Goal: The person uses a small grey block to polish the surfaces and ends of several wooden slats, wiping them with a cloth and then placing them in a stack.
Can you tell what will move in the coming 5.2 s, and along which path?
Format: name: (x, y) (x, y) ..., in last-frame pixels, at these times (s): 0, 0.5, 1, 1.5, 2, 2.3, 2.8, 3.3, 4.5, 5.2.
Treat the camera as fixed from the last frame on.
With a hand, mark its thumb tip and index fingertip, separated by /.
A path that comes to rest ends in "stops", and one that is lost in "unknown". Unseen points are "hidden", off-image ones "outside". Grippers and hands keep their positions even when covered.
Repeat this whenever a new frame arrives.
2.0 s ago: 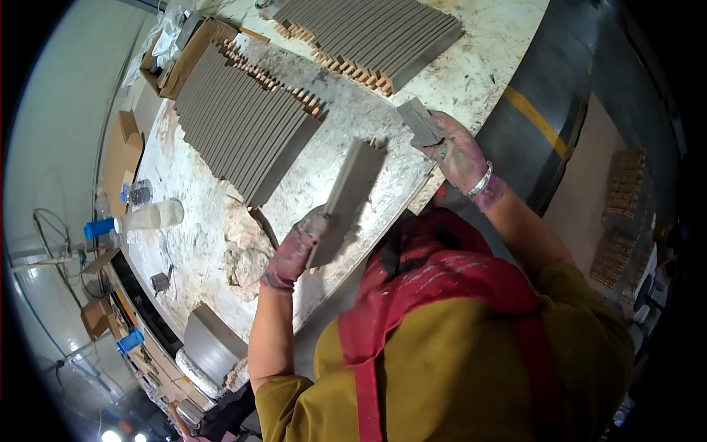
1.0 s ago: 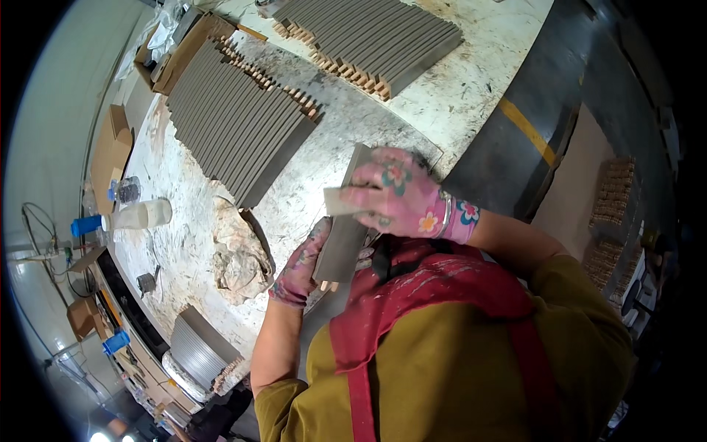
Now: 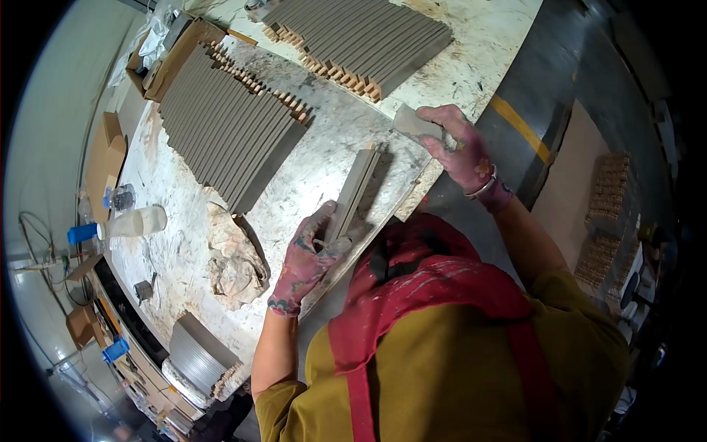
small grey sanding block: (418, 124) (418, 121) (356, 139) (327, 164) (327, 164) (327, 164) (338, 155) (348, 147) (444, 31) (480, 57)
stained beige cloth: (234, 259) (234, 259) (234, 259) (234, 259) (219, 276) (248, 308) (193, 252) (197, 236) stops
bunch of grey wooden slats: (349, 204) (342, 208) (301, 257) (274, 299) (278, 320) (284, 319) (274, 315) (269, 290) (270, 165) (270, 165)
grey wooden slat with dowels: hidden hidden hidden hidden hidden hidden hidden hidden (406, 61) (425, 74)
grey wooden slat with dowels: hidden hidden hidden hidden hidden hidden hidden hidden (411, 65) (430, 80)
grey wooden slat with dowels: hidden hidden hidden hidden hidden hidden hidden hidden (416, 70) (434, 87)
left hand: (349, 243)/(331, 209) (341, 244)/(331, 218) (306, 291)/(299, 263) (289, 332)/(270, 307) (287, 339)/(276, 321) (281, 343)/(282, 320) (283, 334)/(271, 313) (280, 324)/(265, 292) (394, 110)/(375, 94) (395, 132)/(391, 92)
right hand: (424, 139)/(422, 114) (425, 136)/(419, 114) (365, 140)/(362, 122) (261, 234)/(239, 218) (227, 281)/(210, 258) (251, 305)/(229, 303) (197, 258)/(175, 236) (357, 135)/(348, 115) (457, 38)/(451, 36) (498, 66)/(477, 58)

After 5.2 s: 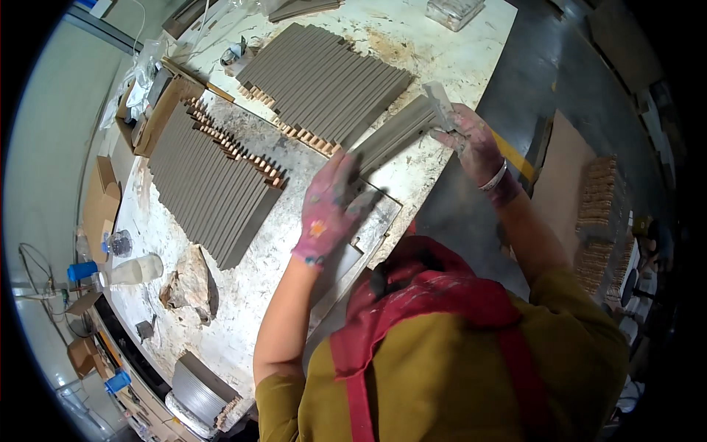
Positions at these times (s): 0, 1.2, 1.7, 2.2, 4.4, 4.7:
small grey sanding block: (440, 105) (324, 216) (347, 226) (303, 232) (323, 186) (285, 238)
stained beige cloth: (189, 285) (189, 285) (189, 285) (189, 285) (214, 302) (207, 302)
grey wooden slat with dowels: (384, 133) (304, 267) (302, 269) (297, 285) (304, 269) (295, 277)
grey wooden slat with dowels: (389, 138) (321, 281) (317, 284) (301, 297) stops
grey wooden slat with dowels: (393, 145) hidden hidden (323, 288) hidden hidden
left hand: (359, 193)/(352, 155) (324, 281)/(288, 253) (325, 277)/(289, 252) (338, 278)/(323, 254) (305, 289)/(275, 266) (280, 308)/(253, 287)
right hand: (456, 114)/(437, 105) (333, 223)/(328, 202) (356, 234)/(351, 212) (318, 243)/(300, 216) (322, 208)/(317, 187) (300, 242)/(292, 223)

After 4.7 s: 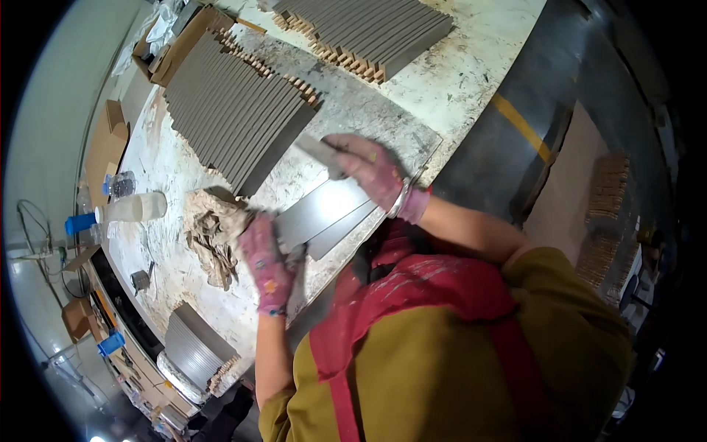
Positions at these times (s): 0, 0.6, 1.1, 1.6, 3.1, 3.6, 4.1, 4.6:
small grey sanding block: (320, 152) (278, 189) (313, 151) (335, 134) (350, 139) (352, 134) (385, 102) (408, 106)
stained beige cloth: (214, 232) (191, 269) (191, 269) (191, 269) (244, 252) (218, 276) stops
grey wooden slat with dowels: (318, 210) (328, 194) (331, 214) (337, 213) (280, 176) stops
grey wooden slat with dowels: (342, 227) (342, 227) (342, 227) (342, 227) (342, 227) (342, 227) (334, 210) (337, 204)
left hand: (296, 247)/(269, 220) (323, 230)/(301, 198) (339, 239)/(306, 206) (330, 195)/(324, 185) (283, 211)/(274, 195) (300, 240)/(276, 212) (337, 245)/(302, 204) (326, 234)/(316, 194)
right hand: (338, 156)/(326, 142) (294, 184)/(287, 174) (337, 149)/(321, 140) (359, 133)/(337, 132) (374, 132)/(356, 131) (376, 129)/(355, 128) (404, 110)/(383, 107) (438, 110)/(412, 103)

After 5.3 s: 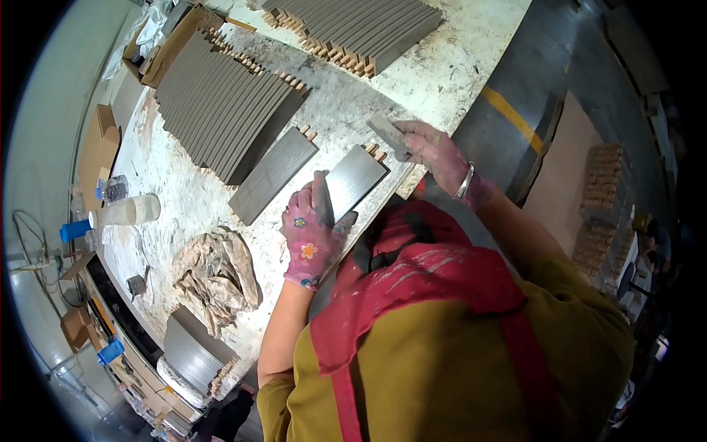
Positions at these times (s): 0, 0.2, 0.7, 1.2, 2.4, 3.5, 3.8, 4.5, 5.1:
small grey sanding block: (388, 134) (383, 142) (407, 174) (302, 229) (397, 101) (318, 186) (290, 276) (295, 264) (331, 153)
stained beige cloth: (214, 276) (214, 276) (214, 276) (214, 276) (214, 276) (231, 246) (222, 253) (267, 192) (210, 261)
grey wooden slat with dowels: (342, 190) (346, 190) (344, 189) hidden (337, 192) (313, 222) (322, 201) (335, 192) (316, 216)
left hand: (349, 219)/(318, 173) (353, 217)/(321, 172) (354, 213)/(321, 171) (383, 195)/(371, 168) (318, 229)/(307, 205) (235, 251)/(224, 244) (213, 267)/(206, 231) (335, 153)/(317, 132) (265, 257)/(237, 233)
right hand: (405, 137)/(393, 128) (396, 152)/(389, 134) (413, 186)/(410, 162) (325, 225)/(299, 213) (409, 114)/(405, 93) (331, 199)/(320, 171) (312, 276)/(289, 258) (312, 273)/(306, 251) (352, 151)/(331, 148)

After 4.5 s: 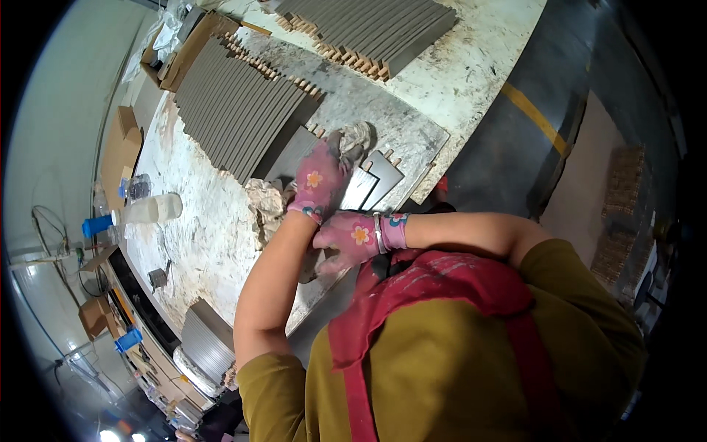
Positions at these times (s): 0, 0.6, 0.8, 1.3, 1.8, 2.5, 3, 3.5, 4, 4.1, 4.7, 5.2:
small grey sanding block: (310, 263) (347, 157) (358, 148) (386, 131) (363, 175) (345, 206) (398, 118) (345, 136) (341, 93) (331, 95) (355, 115) (355, 115)
stained beige cloth: (285, 193) (231, 256) (231, 256) (231, 256) (231, 256) (231, 256) (231, 256) (231, 256) (231, 256) (231, 256) (231, 256) (217, 272)
grey wooden slat with dowels: (351, 194) (331, 218) (335, 212) (326, 205) (329, 212) (330, 203) (331, 202) (316, 198) (312, 199) (309, 203) (299, 230) (279, 276)
left hand: (351, 156)/(335, 135) (282, 256)/(256, 231) (321, 255)/(300, 236) (327, 251)/(309, 237) (326, 263)/(302, 236) (313, 261)/(304, 235) (299, 266)/(288, 239) (314, 252)/(305, 242) (307, 254)/(300, 246) (304, 257)/(295, 248) (299, 265)/(288, 256) (289, 313)/(279, 308)
right hand: (326, 273)/(322, 251) (366, 155)/(346, 152) (384, 142)/(363, 139) (409, 133)/(387, 121) (379, 190)/(364, 164) (366, 219)/(339, 203) (405, 133)/(400, 109) (369, 134)/(352, 125) (363, 94)/(352, 95) (352, 97)/(342, 93) (272, 198)/(244, 177) (224, 268)/(217, 260)

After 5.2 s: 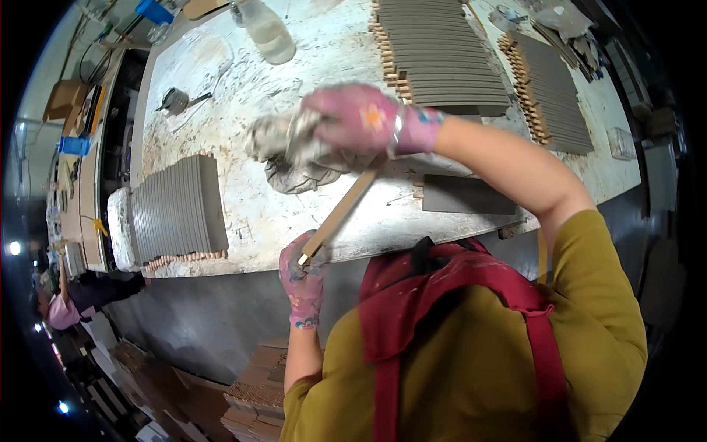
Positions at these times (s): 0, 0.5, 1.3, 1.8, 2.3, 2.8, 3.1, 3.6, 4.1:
small grey sanding block: (506, 145) (506, 145) (506, 145) (506, 145) (503, 142) (524, 162) (529, 174) (530, 189) (522, 222)
stained beige cloth: (296, 149) (302, 204) (336, 136) stops
grey wooden slat with dowels: (432, 134) (432, 134) (432, 134) (432, 134) (433, 138) (445, 134) (430, 141) (477, 198) (475, 199)
grey wooden slat with dowels: (345, 207) (344, 207) (332, 240) (453, 198) (464, 202) stops
left hand: (321, 249)/(310, 237) (320, 256)/(311, 244) (283, 267)/(281, 258) (438, 218)/(446, 177) (394, 165)/(388, 127) (439, 165)/(447, 127) (432, 163)/(435, 117) (480, 222)/(494, 177) (478, 222)/(493, 178)
right hand: (316, 153)/(307, 138) (354, 220)/(335, 219) (385, 231)/(347, 201) (480, 226)/(476, 179) (501, 156)/(512, 130) (531, 166)/(526, 155) (538, 179)/(530, 166) (533, 196)/(535, 182) (516, 232)/(528, 210)

